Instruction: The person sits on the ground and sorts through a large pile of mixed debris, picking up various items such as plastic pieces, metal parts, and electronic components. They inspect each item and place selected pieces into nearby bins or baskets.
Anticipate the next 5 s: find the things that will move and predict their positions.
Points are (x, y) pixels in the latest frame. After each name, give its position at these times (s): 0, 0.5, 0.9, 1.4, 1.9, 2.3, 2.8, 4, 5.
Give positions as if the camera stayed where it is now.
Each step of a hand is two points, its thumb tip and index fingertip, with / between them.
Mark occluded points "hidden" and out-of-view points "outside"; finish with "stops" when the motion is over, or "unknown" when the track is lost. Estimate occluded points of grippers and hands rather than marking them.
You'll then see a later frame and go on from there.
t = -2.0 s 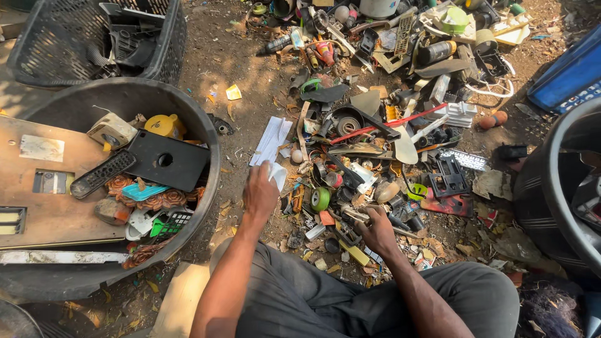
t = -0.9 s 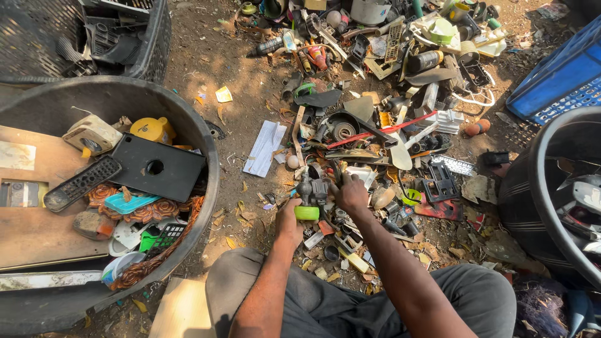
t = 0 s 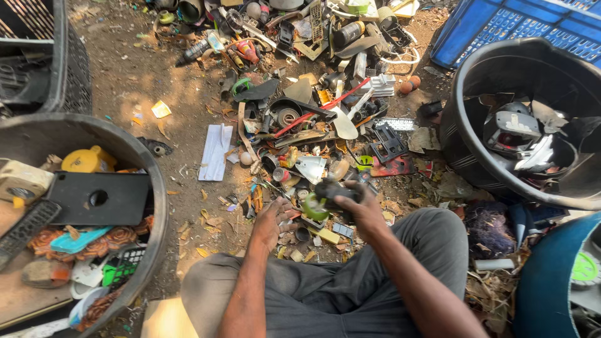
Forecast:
black toy axle with green wheels: (327, 199) (576, 216) hidden hidden hidden hidden hidden hidden hidden
black rectangular plastic frame: (386, 144) (386, 144) (386, 144) (386, 137) (308, 170) (140, 113) outside stops
black looped cable: (362, 188) (559, 210) (303, 192) (188, 237) outside stops
white triangular plastic piece: (311, 169) (311, 169) (311, 169) (311, 169) (311, 169) (311, 169) (311, 169) (265, 197) (268, 205)
red and orange plastic scrap: hidden hidden hidden hidden hidden (282, 164) (282, 164) (288, 156) outside
left hand: (279, 201)/(289, 203) (266, 203)/(269, 201) (265, 203)/(270, 202) (270, 203)/(273, 202) (271, 194)/(284, 194) (125, 141)/(139, 133) (239, 197)/(245, 200) (266, 191)/(261, 186) (258, 195)/(257, 191)
right hand: (338, 198)/(348, 183) (556, 219)/(588, 203) (296, 197)/(298, 187) (373, 154)/(383, 145) (344, 173)/(334, 176) (338, 179)/(336, 174) (314, 201)/(304, 203) (292, 158)/(298, 160) outside

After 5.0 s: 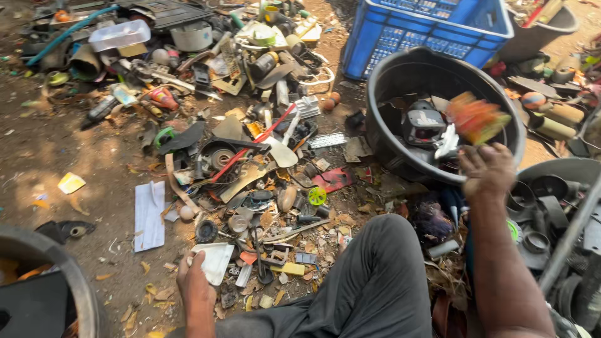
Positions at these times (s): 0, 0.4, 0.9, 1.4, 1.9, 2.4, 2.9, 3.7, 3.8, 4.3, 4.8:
white triangular plastic piece: (214, 261) (212, 257) (221, 252) hidden hidden hidden (214, 240) stops
dirty beige curved shard: (246, 178) (246, 178) (241, 201) (214, 253) (225, 253) (237, 259) (310, 269) hidden hidden hidden hidden
pale green curved plastic piece: (282, 152) (282, 152) (282, 152) (278, 158) (285, 207) (231, 247) (300, 233) hidden hidden hidden hidden
long red plastic strip: (254, 143) (254, 143) (254, 143) (254, 143) (284, 177) (253, 231) stops
yellow honeycomb plastic strip: hidden hidden (264, 155) (264, 155) (264, 155) (264, 155) (264, 155) (264, 155) (263, 147) (239, 207) (197, 230)
left hand: (202, 251)/(199, 246) (199, 249)/(194, 244) (209, 241)/(203, 237) (198, 256)/(197, 245) (195, 243)/(206, 236) (229, 254)/(227, 245) (204, 242)/(209, 242) (215, 253)/(216, 251) (216, 255)/(218, 253) (218, 237)/(230, 234) (217, 242)/(208, 232)
right hand: (486, 149)/(492, 140) (280, 203)/(278, 188) (260, 201)/(263, 200) (256, 190)/(260, 179) (287, 209)/(290, 206) (248, 263)/(254, 240) (319, 241)/(308, 228) (308, 183)/(307, 176) (279, 180)/(282, 171) (246, 252)/(245, 244) (242, 157)/(250, 147)

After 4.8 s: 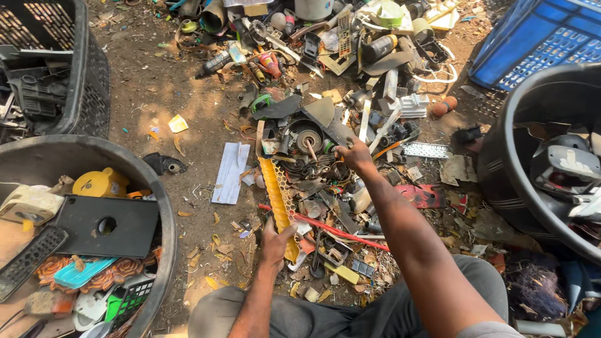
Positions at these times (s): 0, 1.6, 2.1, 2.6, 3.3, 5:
long red plastic strip: (324, 227) (324, 227) (324, 227) (324, 227) (324, 227) (547, 204)
yellow honeycomb plastic strip: (279, 207) hidden (114, 258) (98, 244) (77, 225) (77, 225)
long black plastic bar: (327, 131) hidden (122, 242) (38, 278) (118, 291) (118, 291)
orange twisted rod: hidden hidden (94, 238) (1, 233) (94, 239) (94, 239)
right hand: (337, 144)/(348, 135) (311, 250)/(303, 234) (309, 263)/(301, 244) (302, 287)/(292, 263) (313, 278)/(310, 258) (565, 222)/(552, 210)

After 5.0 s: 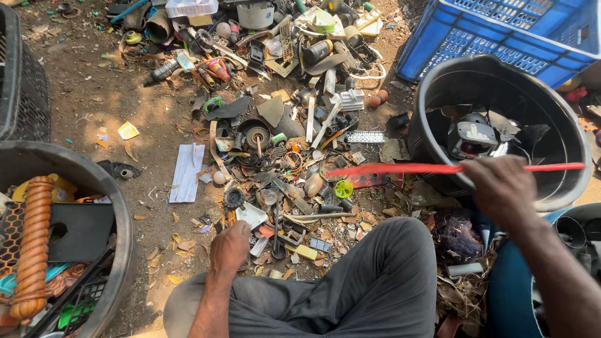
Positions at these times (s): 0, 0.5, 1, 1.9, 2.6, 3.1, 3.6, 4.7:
beige bottle with dark cap: (314, 184) (314, 184) (308, 186) (224, 215) (245, 211) (205, 211) (203, 217) (230, 229)
left hand: (250, 226)/(246, 230) (232, 218)/(213, 209) (229, 225)/(220, 220) (238, 212)/(231, 211) (244, 217)/(254, 210) (223, 211)/(199, 208) (209, 212)/(202, 208) (233, 232)/(229, 215)

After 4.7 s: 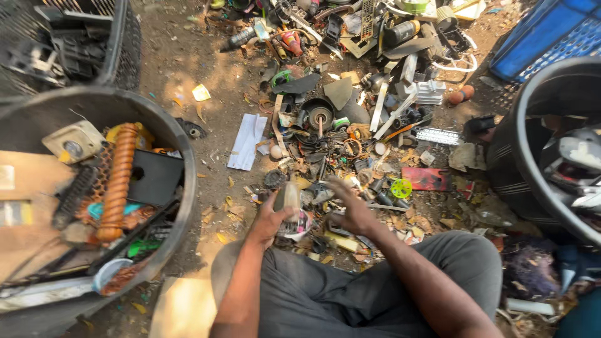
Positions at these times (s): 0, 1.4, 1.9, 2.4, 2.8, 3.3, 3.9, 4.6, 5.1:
beige bottle with dark cap: (288, 200) (285, 190) (273, 183) (269, 191) (275, 191) (275, 188) (224, 174) (136, 217) (136, 217)
lime green spoked wheel: (401, 188) (401, 188) (401, 188) (414, 185) (380, 231) stops
round black part with silver rim: (297, 223) (308, 191) outside outside hidden hidden hidden hidden hidden
gray bicycle pedal: (345, 219) (345, 219) (345, 219) (345, 219) (345, 219) (345, 219) (345, 219) (445, 201) hidden
short black pipe fitting: (383, 197) (383, 197) (383, 197) (383, 185) (383, 178) hidden hidden hidden hidden
left hand: (291, 204)/(288, 186) (284, 192)/(289, 180) (277, 183)/(277, 172) (272, 186)/(271, 179) (277, 186)/(278, 179) (274, 185)/(274, 178) (235, 181)/(210, 166) (327, 203)/(324, 200) (319, 183)/(317, 183)
right hand: (333, 217)/(331, 189) (319, 193)/(319, 191) outside/(587, 231) (387, 196)/(394, 194) (383, 183)/(388, 183) unknown

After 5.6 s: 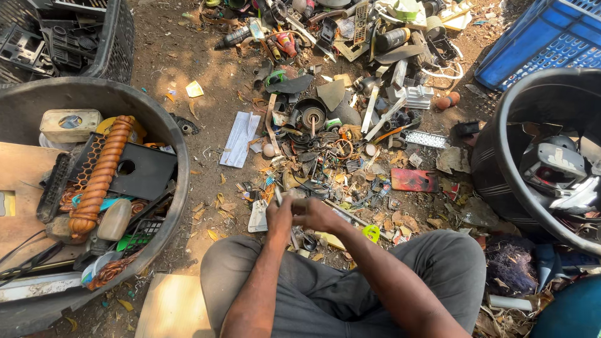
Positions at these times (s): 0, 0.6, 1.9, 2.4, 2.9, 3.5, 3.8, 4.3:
bunch of gray sticks and scraps: (285, 197) (305, 204) (283, 193) (253, 191) (237, 192) (236, 191) (262, 191) (246, 189)
small dark flat plastic piece: hidden hidden hidden hidden hidden (303, 184) (336, 196) (370, 196)
left hand: (287, 194)/(285, 194) (311, 196)/(306, 187) (296, 194)/(284, 191) (269, 189)/(260, 188) (249, 190)/(237, 185) (246, 186)/(236, 183) (272, 182)/(269, 180) (264, 186)/(260, 191)
right hand: (296, 209)/(296, 201) (322, 195)/(321, 201) (301, 208)/(301, 205) (357, 189)/(359, 184) (328, 182)/(323, 176) (304, 180)/(316, 184) (338, 188)/(337, 193) (377, 195)/(376, 194)

